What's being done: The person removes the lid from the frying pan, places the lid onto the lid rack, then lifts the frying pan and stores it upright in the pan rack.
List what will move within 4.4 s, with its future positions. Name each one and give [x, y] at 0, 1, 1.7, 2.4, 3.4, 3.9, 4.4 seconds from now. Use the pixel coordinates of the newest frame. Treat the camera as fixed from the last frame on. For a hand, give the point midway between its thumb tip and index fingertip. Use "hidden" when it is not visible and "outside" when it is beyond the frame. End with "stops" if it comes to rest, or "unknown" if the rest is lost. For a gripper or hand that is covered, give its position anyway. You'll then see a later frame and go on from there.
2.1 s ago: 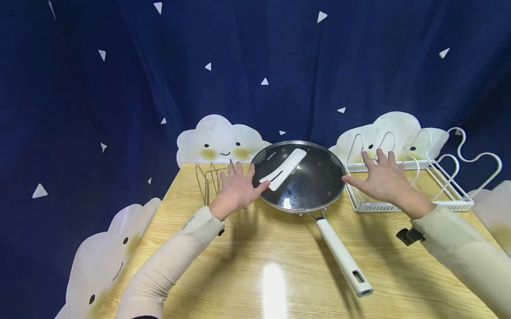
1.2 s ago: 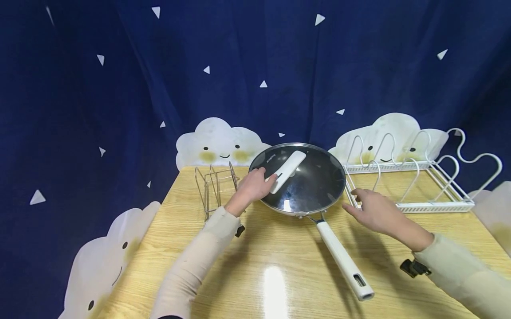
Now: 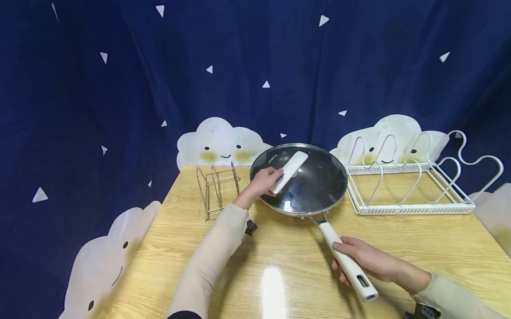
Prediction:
glass lid with white handle: [299, 179] [299, 179] [299, 179] [299, 179] [299, 162] [294, 144] [273, 135]
left hand: [285, 173] [290, 179] [292, 181] [292, 182] [289, 173] [289, 166] [273, 162]
right hand: [334, 247] [333, 246] [332, 247] [331, 246] [334, 245] [342, 220] [331, 200]

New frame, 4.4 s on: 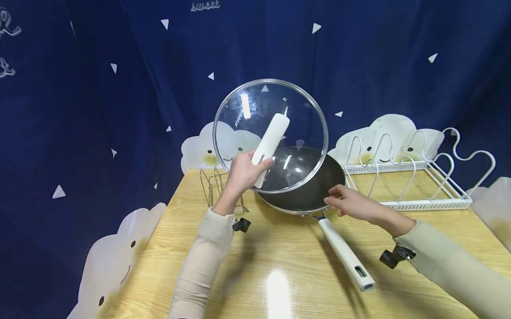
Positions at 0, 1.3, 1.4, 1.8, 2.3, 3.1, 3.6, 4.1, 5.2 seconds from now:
glass lid with white handle: [271, 136] [217, 129] [213, 127] [197, 127] [183, 127] [183, 135] [186, 140] [191, 146] [199, 159]
left hand: [272, 161] [235, 162] [233, 161] [220, 160] [210, 161] [209, 163] [210, 166] [212, 169] [216, 175]
right hand: [328, 196] [273, 184] [269, 184] [255, 182] [246, 177] [236, 182] stops

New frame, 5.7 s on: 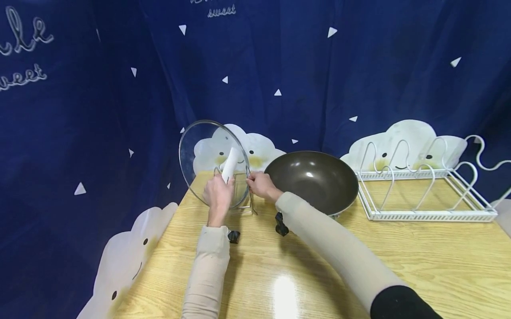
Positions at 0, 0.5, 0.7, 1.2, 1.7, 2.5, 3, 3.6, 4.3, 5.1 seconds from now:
left hand: [231, 180] [232, 180] [233, 181] [234, 181] [234, 181] [231, 177] [245, 166] [280, 177] [313, 217] [342, 236]
right hand: [249, 182] [248, 183] [249, 183] [249, 183] [249, 183] [257, 176] [280, 173] [314, 184] [343, 217] [358, 259]

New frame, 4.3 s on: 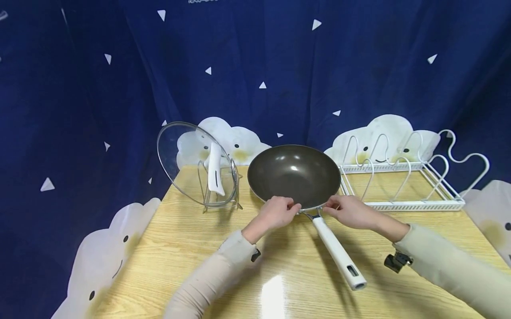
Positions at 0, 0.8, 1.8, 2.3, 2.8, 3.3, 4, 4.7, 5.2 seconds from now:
left hand: [297, 210] [325, 228] [332, 227] [334, 225] [337, 224] [331, 221] [326, 221] [317, 223] [313, 223]
right hand: [326, 210] [339, 250] [333, 258] [328, 260] [326, 257] [326, 257] [318, 256] [300, 255] [293, 252]

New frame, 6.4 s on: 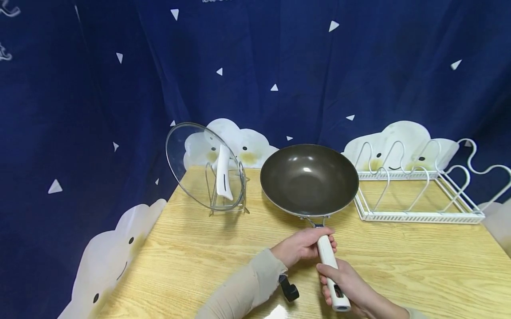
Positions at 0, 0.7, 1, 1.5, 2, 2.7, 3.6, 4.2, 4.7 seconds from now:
white frying pan with dark interior: [310, 183] [318, 164] [323, 153] [330, 144] [339, 136] [355, 130] [401, 114] [426, 110] [443, 109]
left hand: [337, 234] [352, 226] [359, 223] [369, 221] [371, 220] [385, 225] [423, 222] [444, 225] [456, 225]
right hand: [319, 267] [334, 266] [341, 260] [349, 253] [352, 250] [362, 259] [397, 254] [413, 255] [421, 257]

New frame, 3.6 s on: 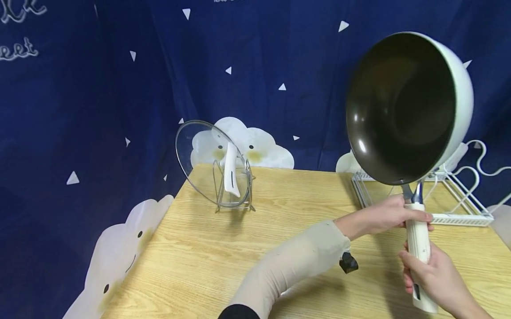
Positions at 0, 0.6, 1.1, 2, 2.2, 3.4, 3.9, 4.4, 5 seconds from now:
white frying pan with dark interior: [410, 113] [436, 110] [453, 109] [426, 137] [418, 143] [400, 157] [397, 157] stops
left hand: [430, 222] [452, 225] [464, 224] [449, 232] [444, 230] [423, 230] [412, 227] [405, 230] [397, 228]
right hand: [403, 252] [419, 254] [428, 256] [420, 264] [415, 263] [396, 256] [385, 251] [377, 248] [369, 248]

